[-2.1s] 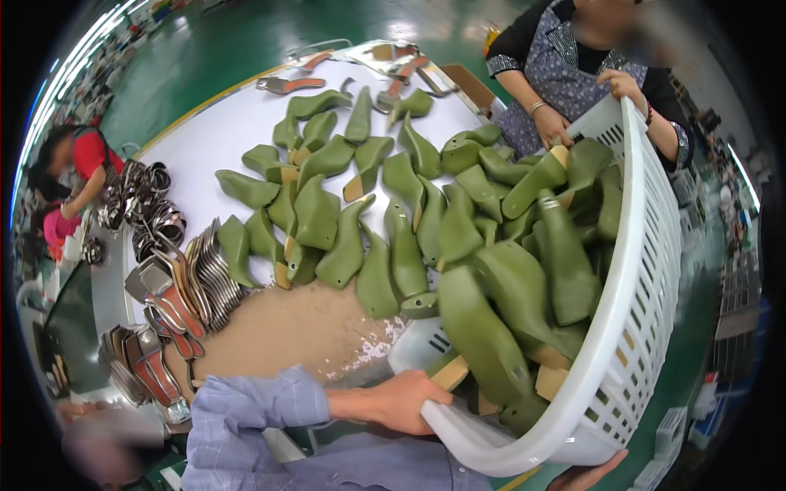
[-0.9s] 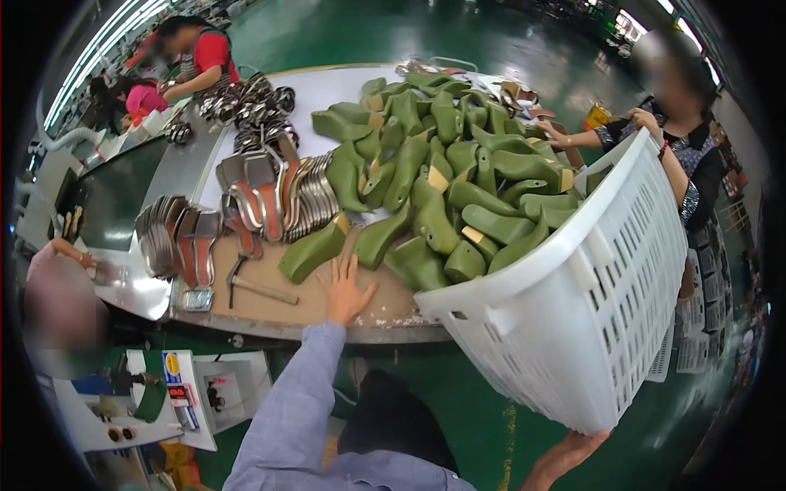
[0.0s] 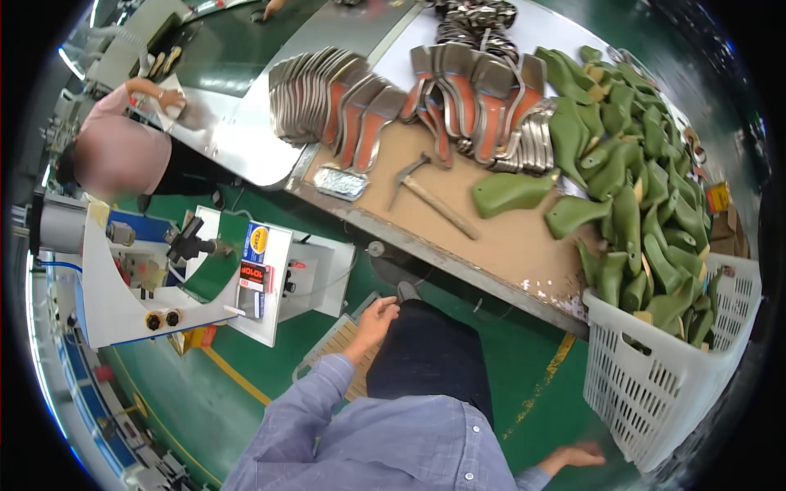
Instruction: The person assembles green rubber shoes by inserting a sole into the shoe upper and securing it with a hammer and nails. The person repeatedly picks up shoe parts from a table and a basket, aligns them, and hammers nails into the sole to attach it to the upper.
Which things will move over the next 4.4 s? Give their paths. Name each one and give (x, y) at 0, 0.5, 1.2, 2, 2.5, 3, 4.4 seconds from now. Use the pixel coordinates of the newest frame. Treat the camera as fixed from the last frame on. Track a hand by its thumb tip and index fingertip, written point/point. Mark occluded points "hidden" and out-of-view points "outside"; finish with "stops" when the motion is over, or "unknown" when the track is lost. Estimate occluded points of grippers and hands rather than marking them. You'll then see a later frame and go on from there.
green shoe last: (513, 193) (513, 193) (513, 193) (513, 193) (513, 193) (539, 192) (337, 243)
orange and cream insole: hidden hidden hidden hidden hidden (382, 114) (334, 227)
left hand: (394, 309)/(394, 302) (348, 327)/(347, 324) (359, 346)/(351, 339) (339, 293)/(330, 290) (342, 211)/(338, 198) (386, 147)/(374, 117) (289, 223)/(292, 205)
right hand: (600, 455)/(598, 448) (519, 310)/(518, 309) (488, 268)/(492, 252) (439, 353)/(436, 356) (493, 299)/(498, 302) (504, 203)/(537, 184) (371, 256)/(371, 235)

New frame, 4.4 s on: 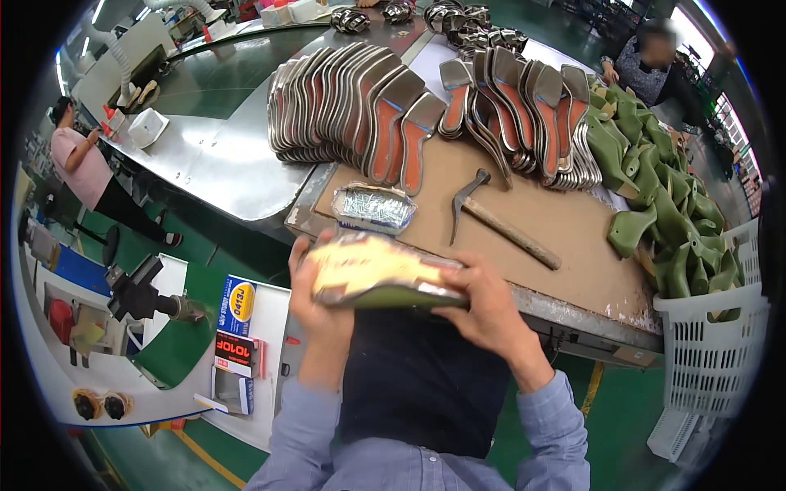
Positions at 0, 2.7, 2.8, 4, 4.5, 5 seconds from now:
wooden-handled hammer: (497, 223) (541, 248) (540, 248) (554, 299) (578, 253) (547, 279)
left hand: (301, 264)/(305, 236) (436, 282)/(438, 277) (437, 283)/(439, 277) (422, 305)/(418, 264) (424, 303)/(412, 265) (429, 308)/(423, 262)
right hand: (435, 310)/(446, 273) (540, 293)/(548, 262) (540, 292)/(549, 262) (551, 360)/(565, 323) (574, 330)/(584, 288) (545, 331)/(558, 302)

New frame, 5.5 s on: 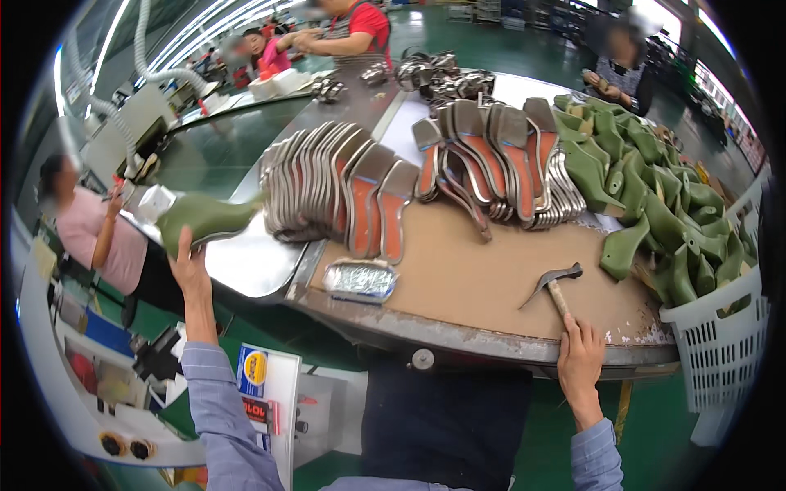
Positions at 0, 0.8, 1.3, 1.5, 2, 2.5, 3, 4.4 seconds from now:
green shoe last: (206, 220) (222, 231) stops
green shoe last: (623, 249) (636, 238) (649, 303) (621, 321) (452, 319) (345, 386) (364, 366) (376, 360)
orange and cream insole: hidden hidden (456, 195) (444, 192) (400, 297) (356, 329) (371, 343) (376, 343)
left hand: (183, 230)/(180, 219) (417, 225)/(404, 195) (468, 204)/(452, 215) (435, 177)/(418, 180) (395, 342)/(426, 325) (258, 338)/(296, 253) (344, 294)/(353, 277) (428, 345)/(427, 339)
right hand: (567, 337)/(569, 316) (617, 254)/(644, 244) (661, 360)/(637, 320) (616, 383)/(588, 332) (442, 398)/(466, 322) (439, 378)/(451, 338) (422, 368)/(411, 345) (569, 331)/(570, 302)

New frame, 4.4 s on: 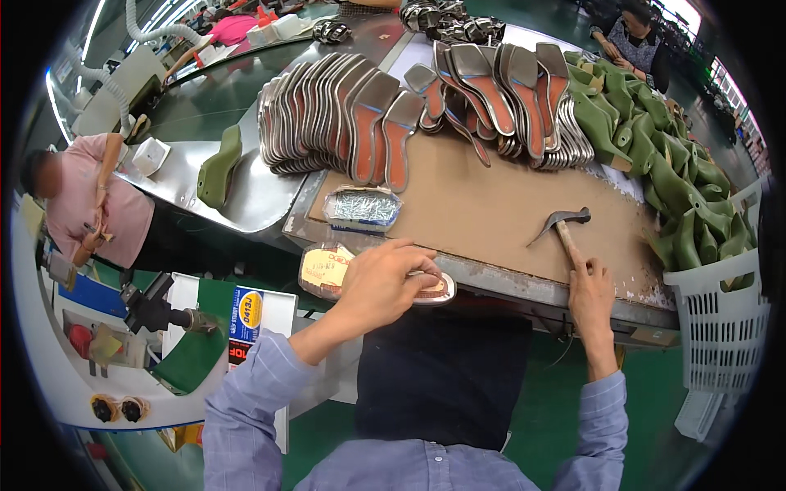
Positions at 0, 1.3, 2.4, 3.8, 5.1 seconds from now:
wooden-handled hammer: (569, 242) (582, 290) (530, 268) (555, 283) (496, 281)
green shoe last: (375, 285) (388, 292) (369, 302) (386, 290) (380, 290)
left hand: (430, 277)/(429, 270) (405, 309)/(410, 270) (437, 288)/(436, 280) (416, 273)/(421, 265) (435, 283)/(427, 279)
right hand: (574, 278)/(576, 247) (565, 355)/(589, 313) (530, 328)/(542, 293) (552, 333)/(565, 302) (519, 345)/(523, 304)

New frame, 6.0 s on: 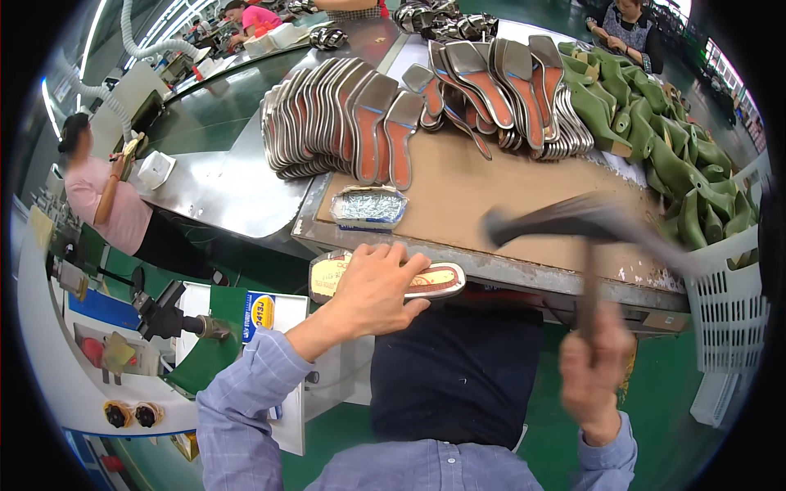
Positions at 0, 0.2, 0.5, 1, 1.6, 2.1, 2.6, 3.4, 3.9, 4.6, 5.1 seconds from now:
wooden-handled hammer: (589, 264) (544, 250) (493, 283) (528, 247) (581, 211) (596, 215) (602, 250) stops
green shoe last: (387, 290) (381, 291) (383, 293) (383, 290) (199, 202) (204, 192) stops
green shoe last: (596, 120) (596, 120) (596, 120) (596, 120) (596, 120) (596, 120) (596, 120) (606, 235) (562, 220) (464, 255) (561, 238)
orange and cream insole: hidden hidden hidden hidden (351, 142) (354, 135) (342, 135) (416, 124) (514, 162) (451, 157) (573, 139)
foil packet of nails: (368, 207) (368, 207) (368, 207) (368, 207) (368, 207) (368, 207) (368, 207) (368, 207) (368, 207) (368, 207) (414, 220)
left hand: (421, 303)/(422, 264) (417, 305)/(417, 266) (421, 302)/(418, 265) (419, 305)/(416, 268) (203, 213)/(192, 219) (367, 166)/(340, 142) (347, 135)/(356, 119) (391, 150)/(392, 137) (496, 194)/(486, 151) (428, 235)/(432, 202) (453, 233)/(454, 229)
right hand: (566, 343)/(596, 301) (557, 324)/(565, 278) (519, 336)/(522, 298) (554, 293)/(548, 263) (585, 265)/(585, 248) (587, 269)/(593, 245) (612, 161)/(627, 141) (665, 245)/(645, 242) (624, 217)/(607, 223) (511, 337)/(496, 286) (577, 330)/(576, 278)

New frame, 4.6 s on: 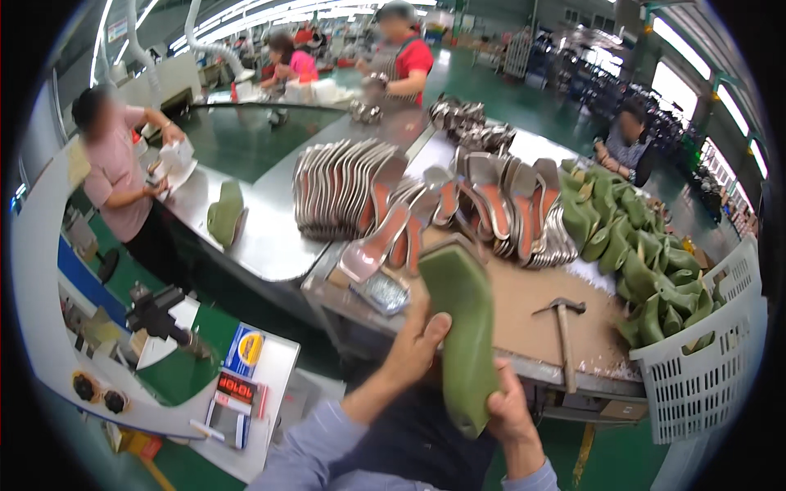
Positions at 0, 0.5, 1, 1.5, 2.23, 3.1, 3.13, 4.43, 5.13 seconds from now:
wooden-handled hammer: (565, 338) (565, 338) (565, 338) (565, 338) (565, 338) (572, 321) (574, 319) (491, 341) (516, 351)
green shoe last: (464, 334) (542, 331) (419, 337) (390, 348) (380, 339) stops
orange and cream insole: (457, 252) (562, 252) (406, 295) (391, 335) (361, 324) (371, 329) stops
foil packet of nails: (381, 292) (417, 299) (430, 301) (443, 302) (455, 301) stops
left hand: (443, 314)/(446, 288) (447, 316)/(449, 314) (357, 237)/(365, 231) (439, 302)/(441, 295) (446, 306)/(452, 298) (432, 341)/(429, 336) (433, 341)/(429, 336) (436, 347)/(427, 334) (414, 358)/(411, 325)
right hand: (493, 400)/(481, 364) (545, 399)/(547, 363) (453, 375)/(481, 342) (423, 370)/(426, 343) (420, 369)/(420, 340) (568, 347)/(572, 326) (566, 351)/(572, 329) (499, 394)/(504, 362) (516, 404)/(530, 371)

